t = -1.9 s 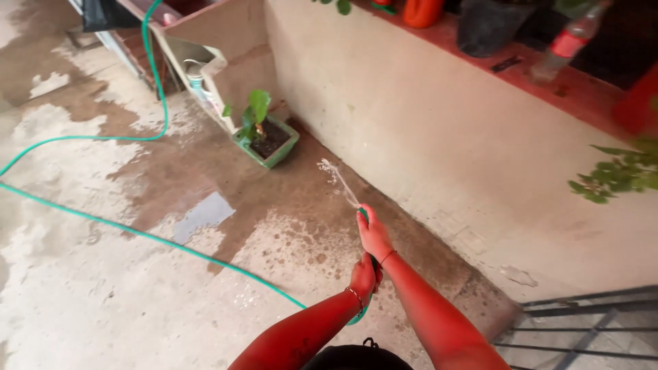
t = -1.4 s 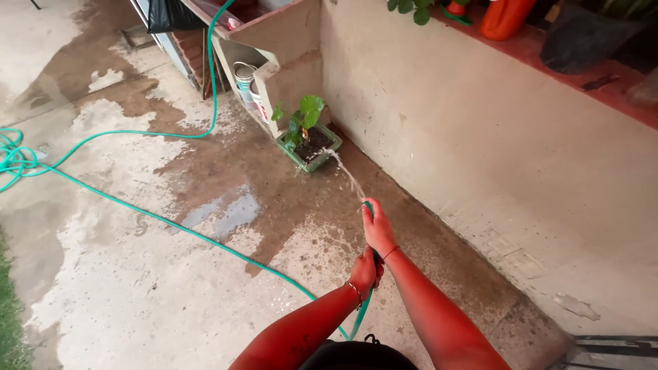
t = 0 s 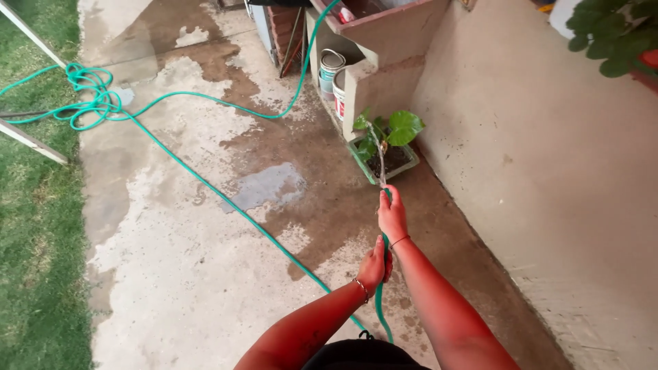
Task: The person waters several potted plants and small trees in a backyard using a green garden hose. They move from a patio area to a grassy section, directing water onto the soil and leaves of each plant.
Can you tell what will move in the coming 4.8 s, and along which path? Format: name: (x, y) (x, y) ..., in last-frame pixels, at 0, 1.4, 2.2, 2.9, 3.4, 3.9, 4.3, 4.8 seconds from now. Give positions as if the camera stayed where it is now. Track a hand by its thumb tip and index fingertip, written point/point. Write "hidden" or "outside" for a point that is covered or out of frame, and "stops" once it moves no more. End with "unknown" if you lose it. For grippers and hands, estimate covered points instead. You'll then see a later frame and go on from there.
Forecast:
green garden hose: (386, 243) (251, 169) (163, 121) (129, 71) (114, 36) outside outside outside
left hand: (381, 237)/(391, 262) (241, 161)/(254, 181) (151, 112)/(161, 133) (118, 64)/(130, 83) (104, 31)/(115, 48) outside/(79, 13) outside outside
right hand: (382, 193)/(383, 187) (242, 134)/(246, 131) (164, 90)/(171, 88) (127, 43)/(134, 43) (110, 11)/(118, 11) outside outside outside

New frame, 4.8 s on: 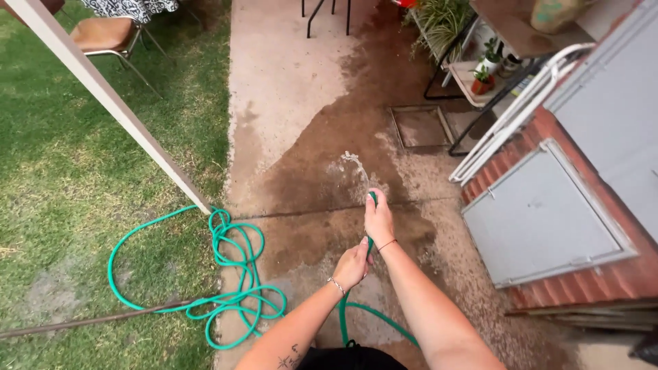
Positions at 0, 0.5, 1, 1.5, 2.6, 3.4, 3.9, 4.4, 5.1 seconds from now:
green garden hose: (370, 243) (312, 164) (281, 114) (262, 68) (183, 18) (87, 16) outside outside outside
left hand: (365, 239)/(372, 265) (307, 160)/(316, 182) (275, 107)/(284, 127) (257, 65)/(269, 78) (177, 18)/(194, 27) (76, 12)/(95, 19) outside/(16, 15) outside outside
right hand: (369, 197)/(370, 189) (309, 124)/(311, 120) (277, 80)/(279, 78) (249, 37)/(251, 36) outside outside/(55, 5) outside outside outside

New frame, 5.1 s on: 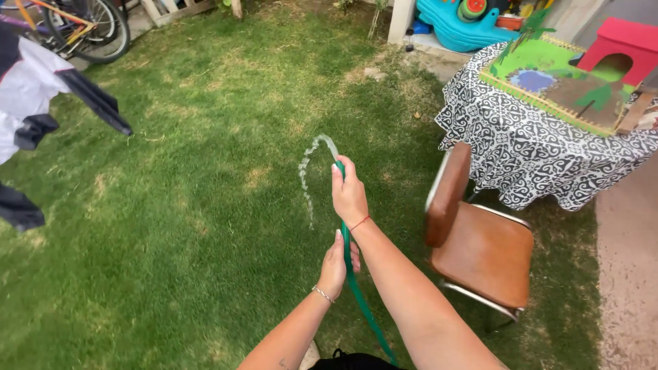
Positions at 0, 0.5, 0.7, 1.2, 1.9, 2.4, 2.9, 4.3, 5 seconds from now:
green garden hose: (347, 238) (311, 177) (307, 152) (281, 100) (253, 33) (267, 3) outside outside outside
left hand: (337, 232)/(357, 252) (301, 179)/(313, 202) (297, 154)/(307, 175) (272, 103)/(279, 123) (243, 32)/(247, 52) (258, 0)/(260, 20) outside outside outside
right hand: (334, 169)/(336, 159) (314, 121)/(318, 118) (312, 102)/(315, 101) (286, 59)/(290, 58) outside outside outside outside outside

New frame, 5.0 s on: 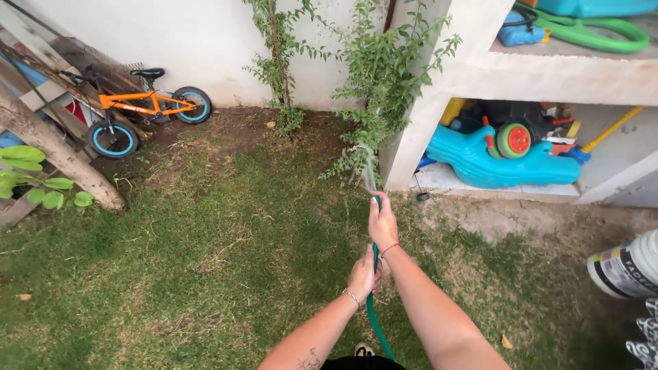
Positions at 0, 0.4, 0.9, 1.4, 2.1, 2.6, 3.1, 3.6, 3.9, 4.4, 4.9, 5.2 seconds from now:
green garden hose: (375, 253) (389, 251) (390, 246) (411, 236) (435, 221) (439, 212) (432, 213) (424, 219) (422, 223) (420, 220) (425, 227) (432, 232)
left hand: (370, 246)/(383, 268) (382, 246)/(394, 268) (384, 241)/(393, 263) (403, 232)/(416, 254) (426, 215)/(440, 236) (430, 206)/(443, 228) (423, 209)/(438, 229) (416, 216)/(430, 236) (414, 220)/(428, 240) (412, 216)/(427, 236) (415, 222)/(430, 243) (425, 227)/(438, 249)
right hand: (371, 201)/(371, 195) (388, 202)/(385, 199) (392, 196)/(390, 193) (407, 188)/(406, 183) (432, 167)/(428, 162) (432, 158)/(428, 152) (423, 161)/(418, 156) (415, 170)/(410, 165) (411, 174)/(407, 169) (412, 169)/(407, 164) (411, 178)/(406, 173) (421, 183)/(419, 179)

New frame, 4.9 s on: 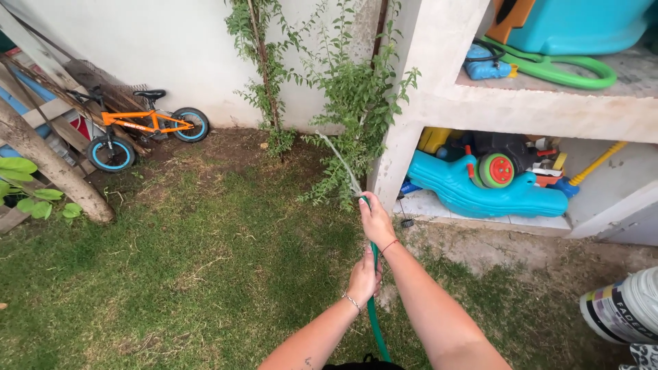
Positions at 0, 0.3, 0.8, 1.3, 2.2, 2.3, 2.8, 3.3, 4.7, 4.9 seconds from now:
green garden hose: (375, 253) (383, 259) (395, 265) (401, 258) (397, 274) (397, 276) (386, 276) (385, 271) (397, 276) (393, 273)
left hand: (366, 248)/(381, 270) (377, 254)/(390, 277) (389, 259)/(401, 282) (394, 252)/(405, 276) (391, 267)/(401, 291) (391, 270)/(401, 294) (379, 272)/(392, 294) (378, 266)/(389, 290) (390, 272)/(402, 295) (386, 269)/(398, 293)
right hand: (361, 202)/(359, 197) (373, 208)/(374, 203) (390, 214)/(390, 209) (403, 206)/(402, 200) (390, 225)/(387, 222) (388, 229)/(385, 228) (370, 230)/(369, 227) (381, 222)/(380, 217) (388, 228)/(386, 224) (386, 224)/(385, 219)

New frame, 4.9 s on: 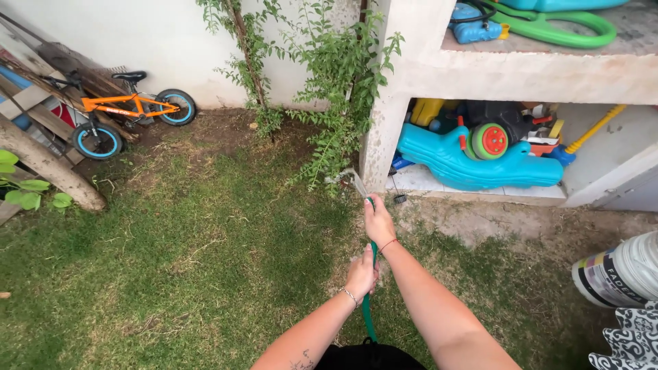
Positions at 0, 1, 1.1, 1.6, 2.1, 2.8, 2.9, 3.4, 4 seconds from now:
green garden hose: (373, 251) (377, 233) (377, 232) (373, 217) (370, 205) (384, 208) (383, 210) (368, 215) (362, 221)
left hand: (367, 247)/(379, 270) (369, 221)/(385, 247) (369, 220)/(386, 245) (365, 203)/(378, 228) (363, 194)/(375, 218) (379, 199)/(388, 225) (377, 199)/(387, 226) (360, 204)/(374, 228) (355, 210)/(369, 233)
right hand: (365, 201)/(364, 197) (375, 176)/(374, 169) (373, 176)/(373, 168) (370, 160)/(368, 155) (370, 151)/(368, 146) (388, 157)/(387, 154) (386, 156)/(383, 152) (357, 160)/(354, 157) (348, 167)/(345, 165)

